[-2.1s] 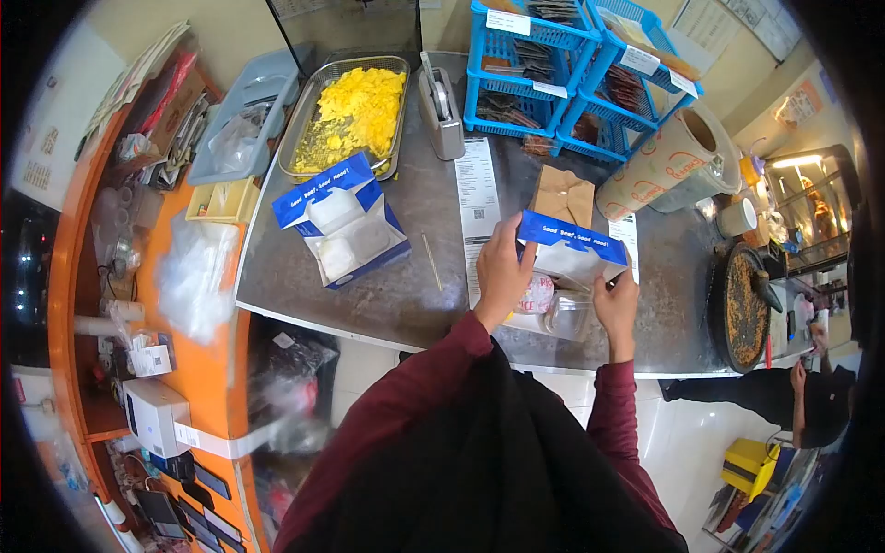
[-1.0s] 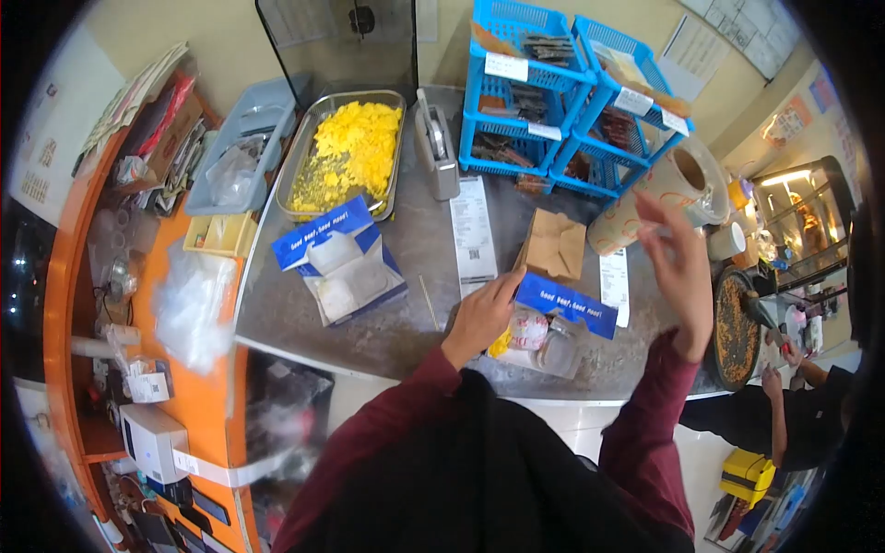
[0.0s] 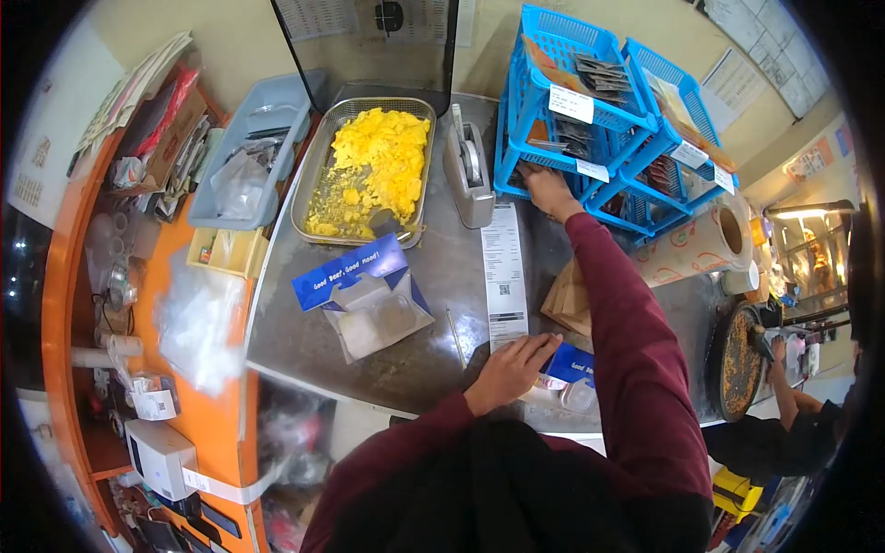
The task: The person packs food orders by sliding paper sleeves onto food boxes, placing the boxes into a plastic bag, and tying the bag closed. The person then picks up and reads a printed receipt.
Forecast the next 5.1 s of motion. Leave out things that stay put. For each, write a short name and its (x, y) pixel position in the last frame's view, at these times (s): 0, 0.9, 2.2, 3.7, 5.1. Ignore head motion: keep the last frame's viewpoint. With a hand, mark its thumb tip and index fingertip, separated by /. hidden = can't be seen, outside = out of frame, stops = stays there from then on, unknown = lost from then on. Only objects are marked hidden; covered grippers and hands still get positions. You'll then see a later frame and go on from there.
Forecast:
blue printed meal box: (567, 376) (584, 381) (589, 380) (586, 383) (564, 390)
dark condiment sachets: (570, 117) (523, 182) (563, 363) (582, 377) hidden
left hand: (539, 367)/(556, 336) (546, 367)/(556, 332) (547, 351)/(565, 323) (554, 358)/(565, 326) (533, 410)/(538, 386)
right hand: (533, 184)/(523, 170) (530, 193)/(530, 189) (569, 375)/(564, 359) (633, 389)/(665, 374) (558, 422)/(582, 406)

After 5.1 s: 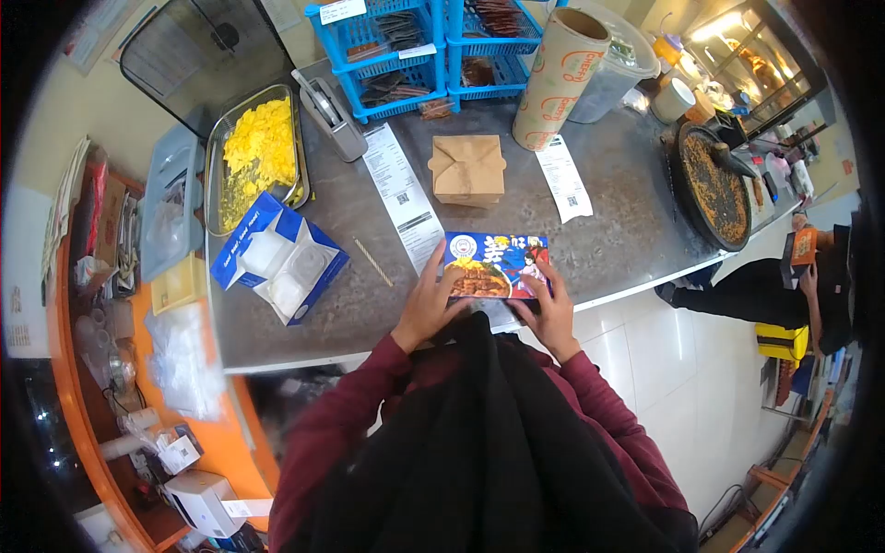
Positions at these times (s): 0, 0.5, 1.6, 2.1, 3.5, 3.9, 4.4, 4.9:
blue printed meal box: (495, 265) (498, 262) (493, 265) (460, 278) (500, 254) stops
left hand: (470, 300)/(461, 271) (468, 293)/(463, 267) (477, 286)/(443, 267) (472, 285)/(438, 263) (481, 264)/(452, 255) (482, 253)/(450, 249) stops
right hand: (510, 305)/(524, 276) (510, 296)/(517, 286) (383, 199)/(378, 196) (339, 119)/(345, 115) (576, 283)/(578, 276) (505, 276)/(508, 276) (510, 276)/(550, 276) (499, 288)/(514, 259)

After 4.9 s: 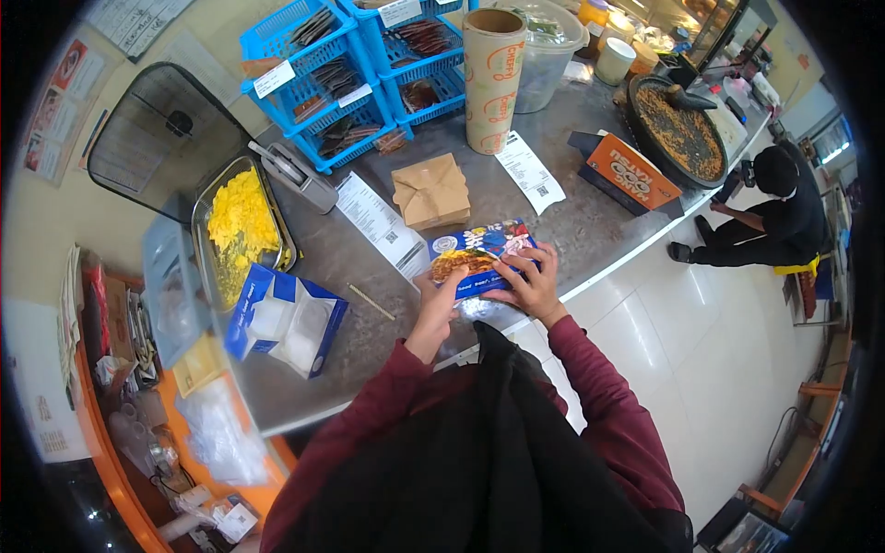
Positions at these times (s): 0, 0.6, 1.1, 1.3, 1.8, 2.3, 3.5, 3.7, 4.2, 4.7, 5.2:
left hand: (463, 266)/(437, 269) (473, 289)/(438, 278) (269, 359)/(255, 371) (274, 354)/(268, 354) (285, 356)/(280, 352) (284, 358)/(281, 355) (316, 367)/(281, 352) (323, 368)/(286, 348) (315, 367)/(284, 348) (300, 373)/(281, 355) (282, 372)/(276, 359)
right hand: (491, 294)/(496, 264) (509, 280)/(510, 270) (350, 295)/(344, 283) (330, 301)/(332, 288) (342, 304)/(340, 293) (347, 301)/(346, 292) (340, 305)/(328, 297) (343, 306)/(330, 300) (315, 344)/(300, 331) (325, 369)/(297, 333) (322, 360)/(283, 340)

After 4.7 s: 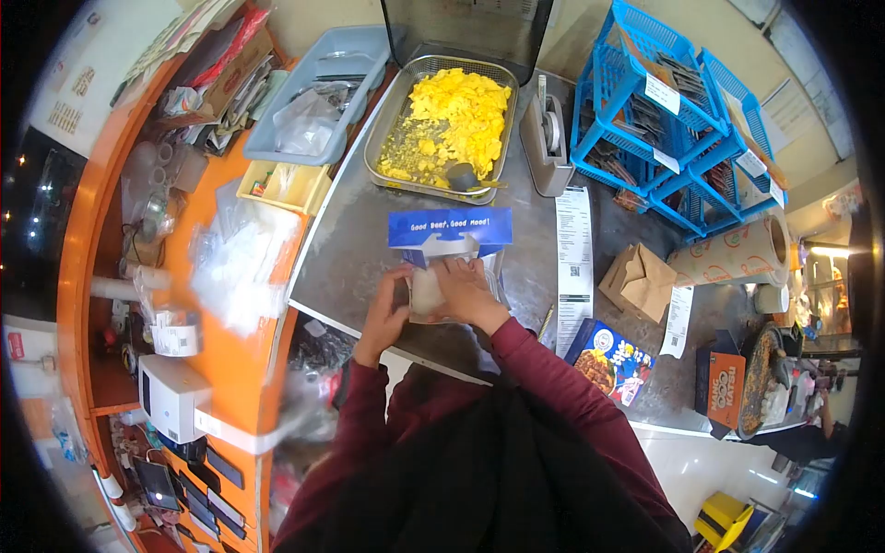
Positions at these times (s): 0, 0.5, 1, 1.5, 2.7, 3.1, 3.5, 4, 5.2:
blue printed meal box: (449, 256) (449, 245) (453, 259) (453, 259) (453, 259) (447, 248) (445, 254) (447, 255) (462, 288)
white wrapped rice portion: (427, 289) (436, 294) (413, 404) (369, 469) (462, 348) (429, 290) (430, 293) (439, 294) (439, 294)
left hand: (412, 304)/(411, 274) (394, 287)/(398, 270) (389, 375)/(392, 363) (415, 481)/(391, 439) (395, 349)/(387, 332) (403, 298)/(402, 278) (401, 297)/(403, 275) (418, 272)/(391, 256) (400, 303)/(398, 284)
right hand: (431, 317)/(434, 264) (455, 319)/(446, 275) (431, 428)/(405, 363) (404, 469)/(367, 425) (463, 346)/(465, 308) (436, 301)/(441, 270) (433, 301)/(433, 272) (468, 269)/(491, 246) (518, 287)/(514, 256)

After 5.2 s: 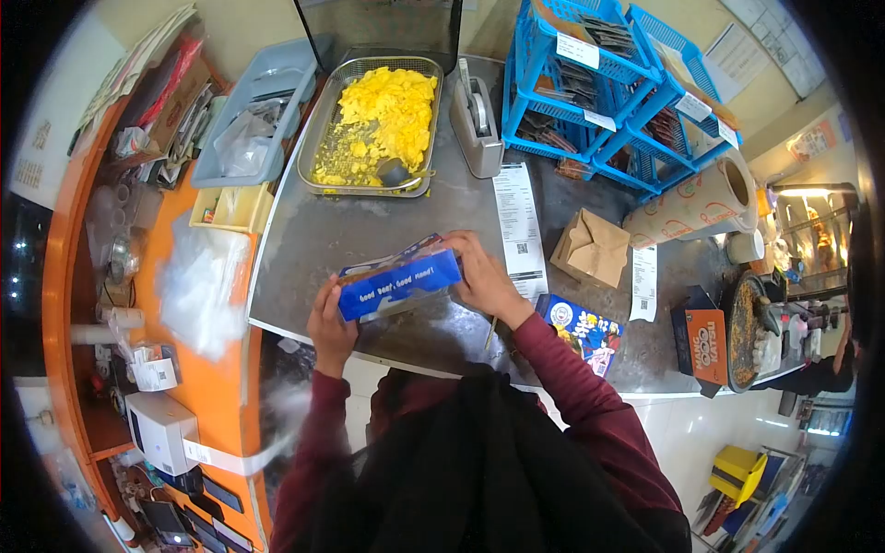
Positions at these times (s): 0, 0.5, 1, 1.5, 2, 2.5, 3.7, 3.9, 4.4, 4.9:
blue printed meal box: (398, 281) (384, 256) (387, 273) (387, 279) (389, 273) stops
pale condiment sachet: hidden hidden hidden (700, 80) (683, 57) hidden hidden hidden hidden hidden
left hand: (344, 305)/(335, 286) (357, 260)/(312, 237) (351, 270)/(321, 252) (343, 290)/(335, 273) (329, 284)/(333, 256) (323, 278)/(327, 248) (348, 293)/(349, 281) (343, 309)/(358, 301) (382, 306)/(360, 293) (380, 307)/(361, 294)
right hand: (457, 272)/(444, 241) (432, 223)/(425, 190) (437, 252)/(433, 235) (700, 85)/(707, 72) (697, 68)/(691, 70) (412, 281)/(406, 271) (441, 255)/(431, 242) (453, 272)/(436, 256) (424, 298)/(425, 269) (425, 298)/(427, 280)

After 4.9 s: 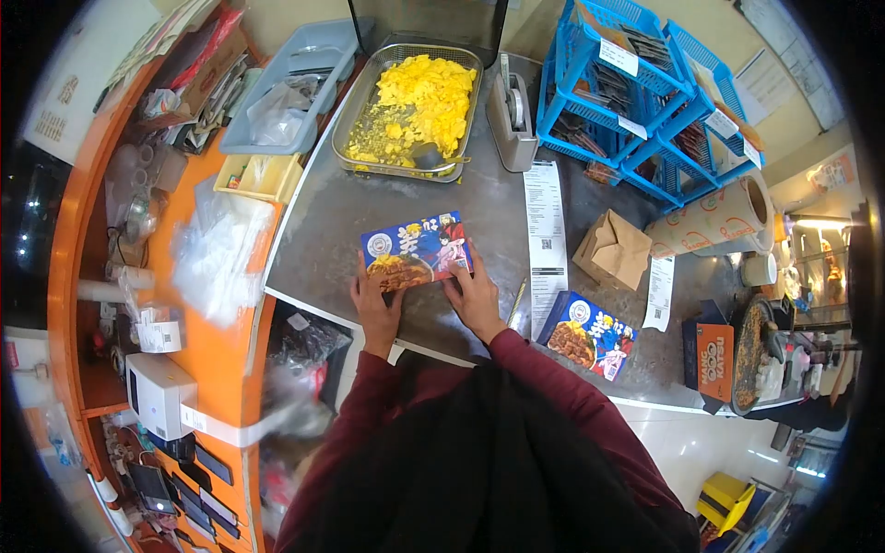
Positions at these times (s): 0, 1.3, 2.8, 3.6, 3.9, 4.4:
left hand: (402, 286)/(385, 271) (402, 274)/(367, 255) (415, 280)/(366, 274) (402, 258)/(388, 258) (403, 259)/(382, 252) (400, 264)/(384, 261)
right hand: (448, 283)/(452, 264) (431, 269)/(453, 244) (427, 271)/(444, 250) (435, 262)/(445, 246) stops

